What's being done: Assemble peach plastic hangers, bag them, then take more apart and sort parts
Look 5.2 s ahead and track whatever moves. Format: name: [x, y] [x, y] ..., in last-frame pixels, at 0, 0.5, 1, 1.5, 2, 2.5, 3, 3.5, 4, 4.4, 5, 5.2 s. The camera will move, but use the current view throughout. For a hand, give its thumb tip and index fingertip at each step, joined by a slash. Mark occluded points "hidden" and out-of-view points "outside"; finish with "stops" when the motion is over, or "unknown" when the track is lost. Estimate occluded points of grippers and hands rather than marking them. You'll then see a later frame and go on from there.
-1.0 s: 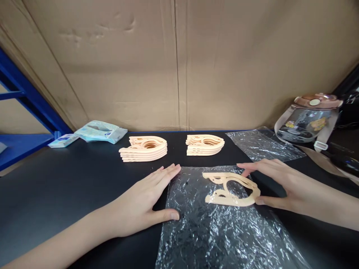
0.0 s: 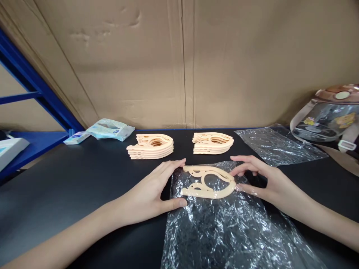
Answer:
peach folding hanger: [210, 182] [205, 184] [201, 184] stops
peach folding hanger: [213, 137] [213, 137] [213, 137] [213, 137] [213, 137] [234, 142] [302, 209] [262, 220] [243, 223] [223, 228] [209, 228] [205, 228]
clear plastic bag: [227, 218] [224, 215] [222, 212] [221, 210] [222, 212] [223, 216] [224, 218] [223, 218] stops
left hand: [187, 200]/[187, 162] [186, 204]/[189, 171] [187, 202]/[191, 170] [183, 191]/[190, 166] [183, 197]/[189, 168] [185, 199]/[192, 171] [192, 236]/[203, 186] [189, 253]/[203, 185] unknown
right hand: [234, 184]/[229, 160] [235, 191]/[223, 163] [238, 188]/[224, 163] [249, 172]/[240, 176] [216, 151]/[211, 128] [232, 158]/[223, 124] [301, 224]/[271, 176] [265, 249]/[239, 190] [271, 235]/[251, 194] [256, 240]/[242, 204] [244, 226]/[229, 195] [241, 229]/[225, 197]

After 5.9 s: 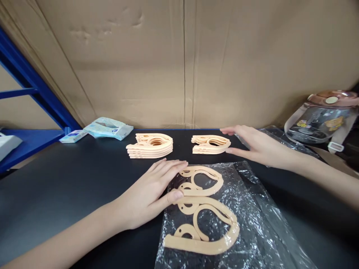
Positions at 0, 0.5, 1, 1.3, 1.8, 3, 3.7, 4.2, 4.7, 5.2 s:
peach folding hanger: [211, 140] [210, 141] [265, 165] [273, 181] [268, 186] [238, 184] [229, 181] [205, 184] [199, 182] [199, 181]
left hand: [183, 190]/[190, 165] [184, 190]/[190, 167] [189, 200]/[194, 169] [190, 205]/[197, 172] [188, 210]/[198, 176] [188, 208]/[197, 174] [184, 193]/[194, 168] [189, 199]/[194, 167] [182, 189]/[185, 157] [176, 192]/[175, 171]
right hand: [228, 150]/[221, 134] [213, 151]/[207, 129] [267, 176]/[249, 142] [276, 193]/[255, 157] [268, 200]/[255, 159] [247, 200]/[238, 160] [247, 192]/[239, 156] [231, 186]/[224, 160] [226, 187]/[218, 163] [234, 188]/[224, 167]

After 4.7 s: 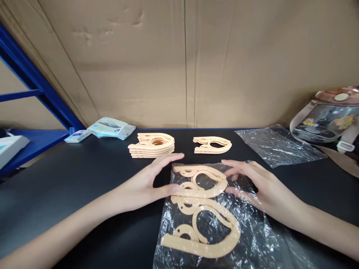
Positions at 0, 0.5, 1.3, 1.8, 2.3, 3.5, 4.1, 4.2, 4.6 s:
peach folding hanger: [212, 143] [212, 143] [212, 143] [212, 143] [212, 143] [211, 140] [301, 195] [298, 205] [261, 222]
clear plastic bag: [220, 214] [218, 210] [219, 208] [220, 209] [222, 211] [222, 205] [223, 211] [224, 213] [222, 215]
left hand: [183, 189]/[186, 157] [177, 192]/[176, 171] [169, 170]/[173, 158] [176, 170]/[181, 166] [175, 168]/[181, 168] [183, 205]/[196, 171] [200, 252]/[212, 187] [201, 253]/[213, 189] outside/[212, 191]
right hand: [228, 187]/[220, 163] [236, 189]/[226, 166] [239, 191]/[227, 171] [239, 191]/[227, 175] [242, 193]/[226, 175] [211, 151]/[205, 129] [297, 205]/[281, 169] [298, 219]/[279, 181] [270, 248]/[242, 189]

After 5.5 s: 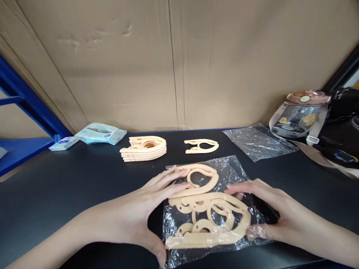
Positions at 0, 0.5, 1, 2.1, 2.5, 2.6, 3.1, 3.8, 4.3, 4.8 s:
peach folding hanger: [213, 220] [205, 221] [202, 222] [204, 226] stops
peach folding hanger: [202, 146] [202, 146] [202, 146] [201, 146] [234, 141] [257, 150] [252, 191] [213, 194] [201, 194] [200, 188]
right hand: [244, 230]/[226, 193] [241, 219]/[224, 194] [236, 219]/[220, 190] [201, 153]/[196, 133] [233, 150]/[226, 127] [257, 158]/[248, 133] [259, 206]/[237, 171] [239, 205]/[225, 167] [227, 199]/[216, 169] [236, 180]/[228, 157]

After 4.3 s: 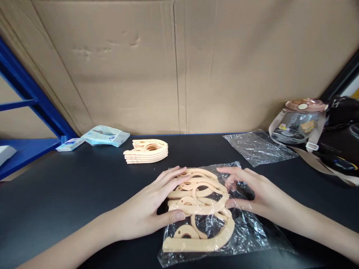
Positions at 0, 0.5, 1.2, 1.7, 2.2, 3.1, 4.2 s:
peach folding hanger: [194, 179] [194, 179] [194, 179] [194, 179] [205, 173] [199, 169] hidden
peach folding hanger: [200, 229] [200, 229] [200, 229] hidden hidden [185, 210] hidden
peach folding hanger: [201, 197] [199, 190] [199, 190] [199, 190] [204, 187] [193, 182] hidden
clear plastic bag: [214, 211] [213, 210] [215, 210] [215, 209] [211, 206] [188, 196] [202, 145]
right hand: [226, 202]/[216, 173] [235, 184]/[228, 161] [250, 170]/[235, 169] [246, 170]/[237, 169] [221, 156]/[223, 161] [210, 166]/[209, 168] [217, 165]/[209, 149]

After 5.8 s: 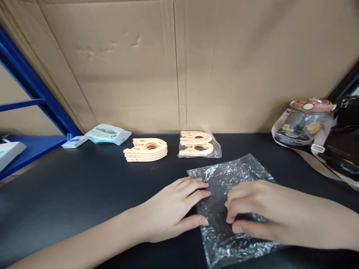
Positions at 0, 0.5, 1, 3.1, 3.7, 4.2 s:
clear plastic bag: [238, 205] [224, 202] [215, 184] hidden [205, 205] [206, 206]
left hand: [209, 224]/[213, 194] [187, 217]/[190, 165] [180, 220]/[185, 164] [143, 150]/[142, 133] [142, 155]/[143, 132] [144, 154]/[144, 133]
right hand: [233, 225]/[238, 231] [239, 189]/[260, 195] [234, 162]/[219, 168] unknown

